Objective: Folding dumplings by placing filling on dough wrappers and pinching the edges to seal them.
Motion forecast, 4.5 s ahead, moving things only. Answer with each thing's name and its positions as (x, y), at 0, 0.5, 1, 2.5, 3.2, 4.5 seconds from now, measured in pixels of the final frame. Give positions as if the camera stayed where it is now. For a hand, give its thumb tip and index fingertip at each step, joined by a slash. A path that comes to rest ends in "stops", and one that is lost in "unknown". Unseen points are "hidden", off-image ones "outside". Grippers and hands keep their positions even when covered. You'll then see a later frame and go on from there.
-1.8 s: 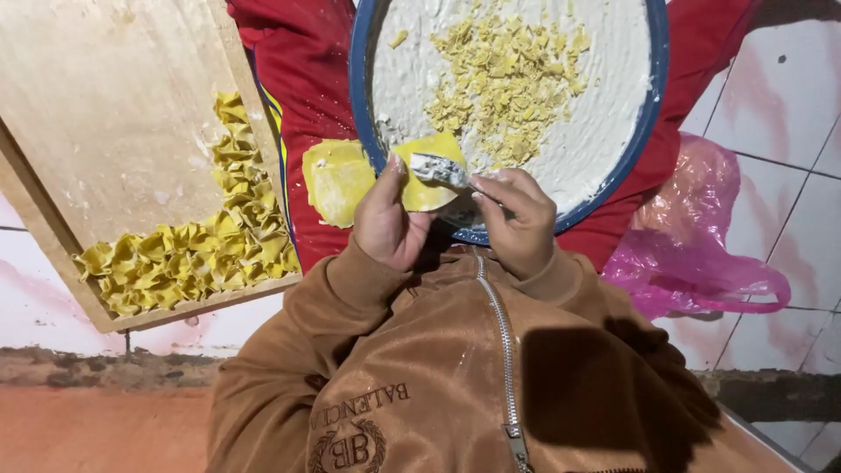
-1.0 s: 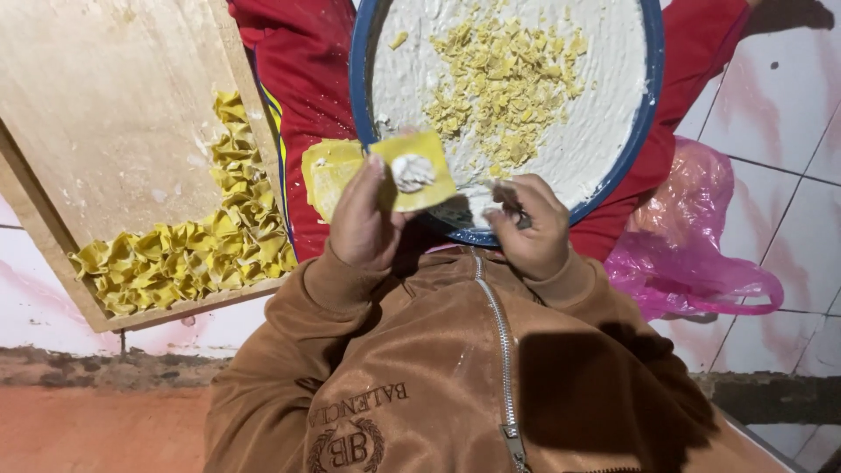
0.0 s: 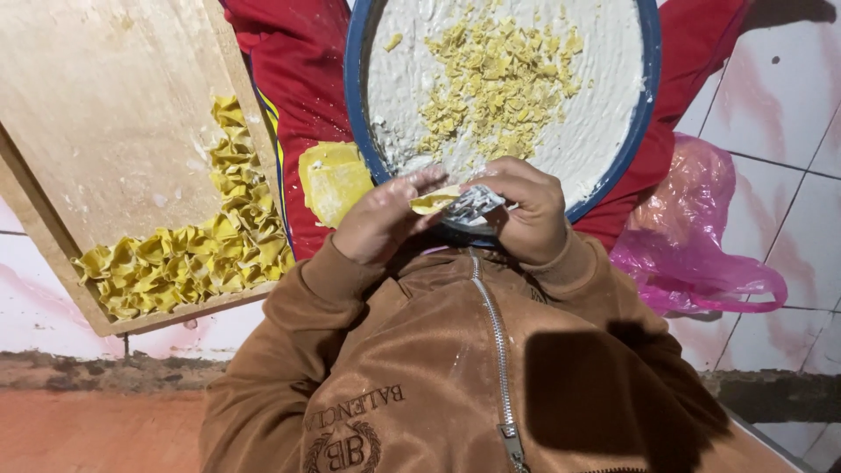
metal fork: (478, 202) (458, 221) (470, 200) (454, 184) (460, 170) (485, 169)
left hand: (417, 187)/(436, 175) (444, 205)/(443, 180) (434, 203)/(434, 188) (438, 205)/(435, 192) (431, 193)/(421, 180) (204, 127)/(203, 144)
right hand: (460, 195)/(463, 188) (457, 206)/(448, 199) (465, 196)/(457, 182) (454, 191)/(453, 183) (455, 185)/(453, 176) (467, 193)/(466, 185)

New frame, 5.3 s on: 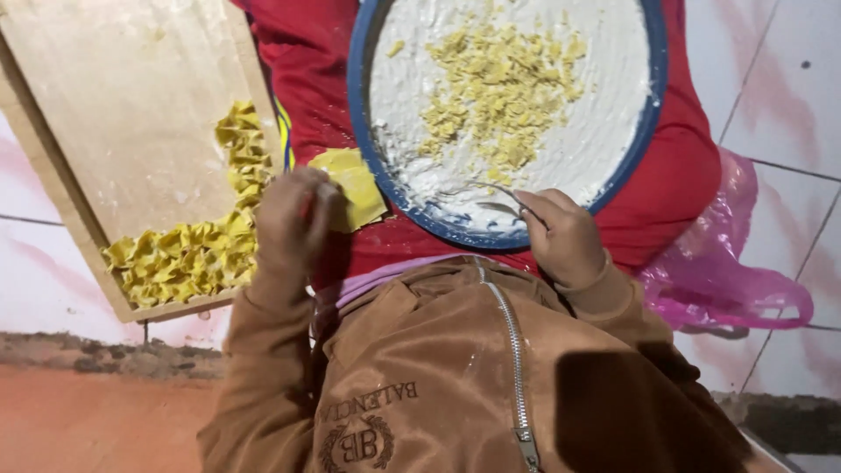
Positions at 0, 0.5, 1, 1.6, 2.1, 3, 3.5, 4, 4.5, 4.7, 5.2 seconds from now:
metal fork: (506, 198) (465, 188) (476, 215) (448, 180) (449, 190) (465, 214) (484, 214) (468, 223) (509, 182) (509, 181) (478, 187)
yellow dough wrapper: (350, 188) (345, 181) (336, 190) (394, 180) (394, 174) (437, 204) (448, 211) (440, 205) (459, 212) (458, 210) (450, 199)
left hand: (331, 186)/(329, 188) (356, 200)/(355, 205) (304, 187)/(312, 180) (380, 170)/(387, 175) (362, 160)/(392, 152) (424, 182)/(445, 194) (447, 208)/(453, 192) (451, 206)/(450, 193) (448, 213)/(446, 199) (452, 213)/(446, 197) (451, 216)/(455, 196)
right hand: (524, 210)/(517, 196) (492, 199)/(475, 194) (485, 220)/(478, 218) (470, 202)/(463, 191) (484, 206)/(483, 199) (456, 205)/(454, 195) (460, 212)/(461, 200) (451, 216)/(452, 197) (486, 194)/(483, 198) (484, 194)/(482, 195) (471, 197)/(471, 191)

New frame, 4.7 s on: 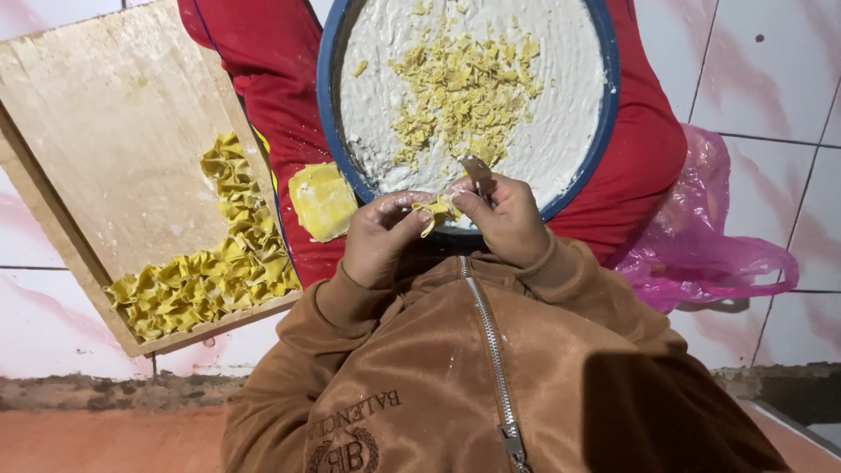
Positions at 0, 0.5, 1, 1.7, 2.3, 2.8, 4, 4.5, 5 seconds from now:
metal fork: (478, 176) (448, 185) (450, 193) (462, 179) (483, 169) (491, 172) (505, 208) (495, 204) (471, 223)
yellow dough wrapper: (436, 210) (425, 199) (421, 202) (433, 202) hidden hidden hidden hidden hidden
left hand: (429, 213)/(422, 199) (425, 215)/(426, 195) (415, 208)/(404, 194) (432, 211)/(437, 196) (334, 207)/(335, 210) (230, 225)/(222, 238) (358, 206)/(349, 212) (339, 211)/(336, 211) (301, 214)/(309, 216)
right hand: (456, 191)/(454, 192) (442, 195)/(441, 189) (437, 203)/(430, 179) (439, 198)/(433, 186) (452, 196)/(450, 186) (461, 196)/(461, 187) (534, 214)/(532, 229) (521, 208)/(519, 214) (487, 220)/(478, 215)

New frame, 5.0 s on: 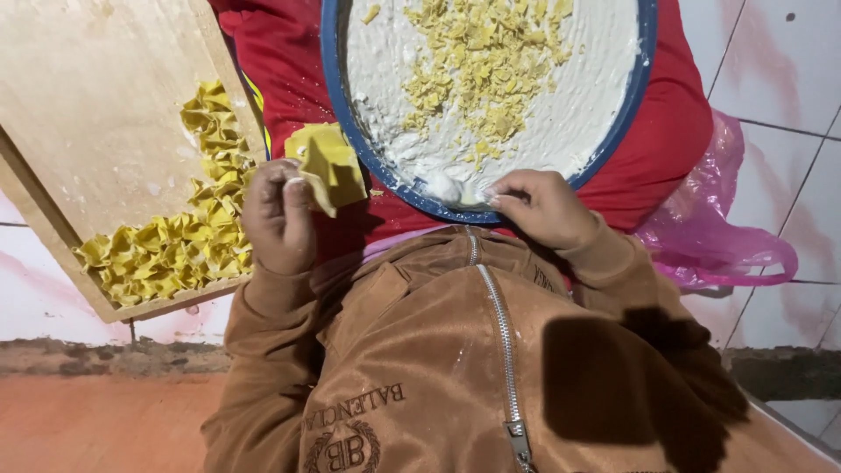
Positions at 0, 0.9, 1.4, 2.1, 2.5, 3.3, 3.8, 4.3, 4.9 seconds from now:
metal fork: (476, 200) (392, 140) (385, 143) (453, 152) (416, 198) (436, 204) (454, 171) (469, 142) (434, 159)
yellow dough wrapper: (319, 179) (367, 179) (359, 154) (367, 153) (399, 176) (406, 196) (410, 187) (419, 184) (427, 178)
left hand: (293, 182)/(302, 184) (335, 178)/(343, 181) (325, 148)/(339, 128) (324, 150)/(349, 140) (393, 164)/(415, 188) (413, 188)/(415, 164) (402, 177)/(407, 168) (412, 178)/(408, 165) (417, 191)/(419, 166)
right hand: (492, 198)/(484, 192) (398, 170)/(409, 153) (418, 164)/(407, 152) (448, 166)/(447, 152) (412, 180)/(409, 173) (423, 193)/(423, 177) (434, 177)/(432, 160) (445, 164)/(444, 167) (439, 163)/(432, 150)

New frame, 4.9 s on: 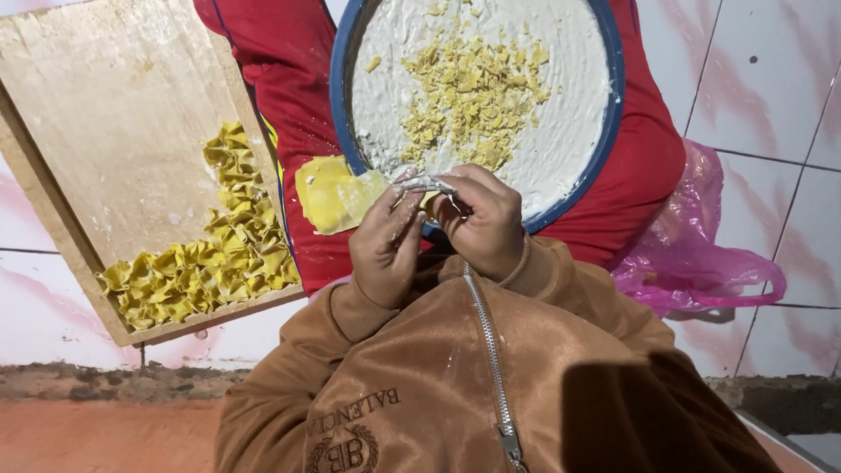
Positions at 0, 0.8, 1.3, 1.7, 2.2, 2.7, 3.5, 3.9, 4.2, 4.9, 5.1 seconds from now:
metal fork: (434, 185) (504, 176) (485, 178) (496, 208) (488, 218) (479, 210) (441, 181) (496, 175) (471, 197) (490, 187) (491, 191)
yellow dough wrapper: (427, 201) (188, 225) stops
yellow dough wrapper: (360, 193) (360, 193) (360, 193) (383, 193) (385, 183) (366, 185) (408, 168) (432, 175) (436, 197) (442, 194) (447, 192)
left hand: (418, 214)/(419, 191) (195, 223)/(187, 228) (214, 213)/(194, 211) (384, 192)/(382, 191) (397, 194)/(390, 193) (346, 183)/(351, 186) (376, 157)/(401, 140) (398, 165)/(426, 160) (428, 193)/(444, 179) (430, 176)/(451, 169) (444, 187)/(458, 170)
right hand: (438, 189)/(431, 177) (483, 194)/(480, 185) (491, 204)/(490, 192) (520, 215)/(515, 207) (501, 218)/(498, 223) (495, 207)/(487, 200) (468, 191)/(464, 188) (478, 188)/(484, 172) (460, 195)/(459, 183) (458, 188)/(465, 176) (461, 189)/(469, 178)

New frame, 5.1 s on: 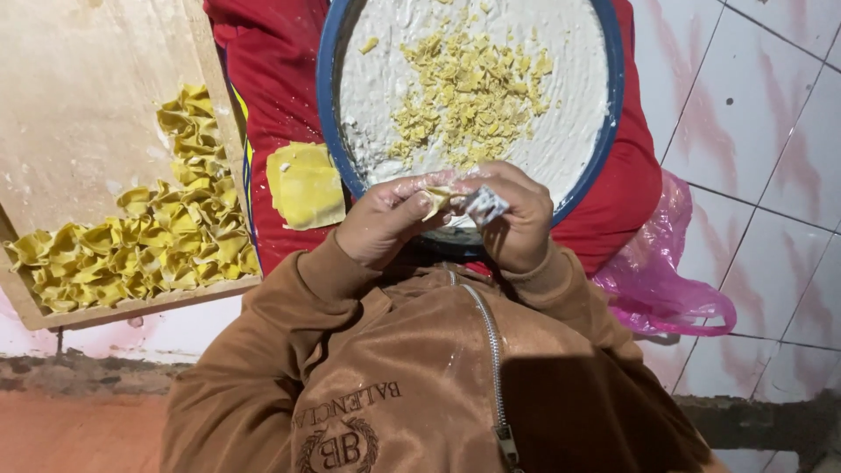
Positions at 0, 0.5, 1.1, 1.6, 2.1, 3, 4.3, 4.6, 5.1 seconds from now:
metal fork: (485, 205) (492, 185) (479, 170) (441, 183) (491, 189) (496, 185) (452, 208) (423, 188) (454, 183)
yellow dough wrapper: (438, 200) (442, 193) (443, 187) (433, 194) (128, 187) hidden hidden hidden hidden
yellow dough wrapper: (306, 185) (306, 185) (306, 185) (306, 185) (306, 185) (306, 185) (313, 180) (403, 183) (366, 172)
left hand: (435, 194)/(450, 177) (432, 190)/(438, 177) (436, 195)/(431, 173) (434, 201)/(433, 173) (138, 181)/(122, 188) (154, 190)/(135, 184) (266, 164)/(304, 142) (371, 164)/(400, 152) (327, 156)/(359, 142)
right hand: (454, 199)/(463, 188) (454, 192)/(462, 174) (441, 203)/(460, 182) (442, 192)/(441, 185) (471, 195)/(468, 188) (472, 204)/(477, 201) (467, 216)/(460, 206) (443, 206)/(439, 193) (464, 203)/(463, 194)

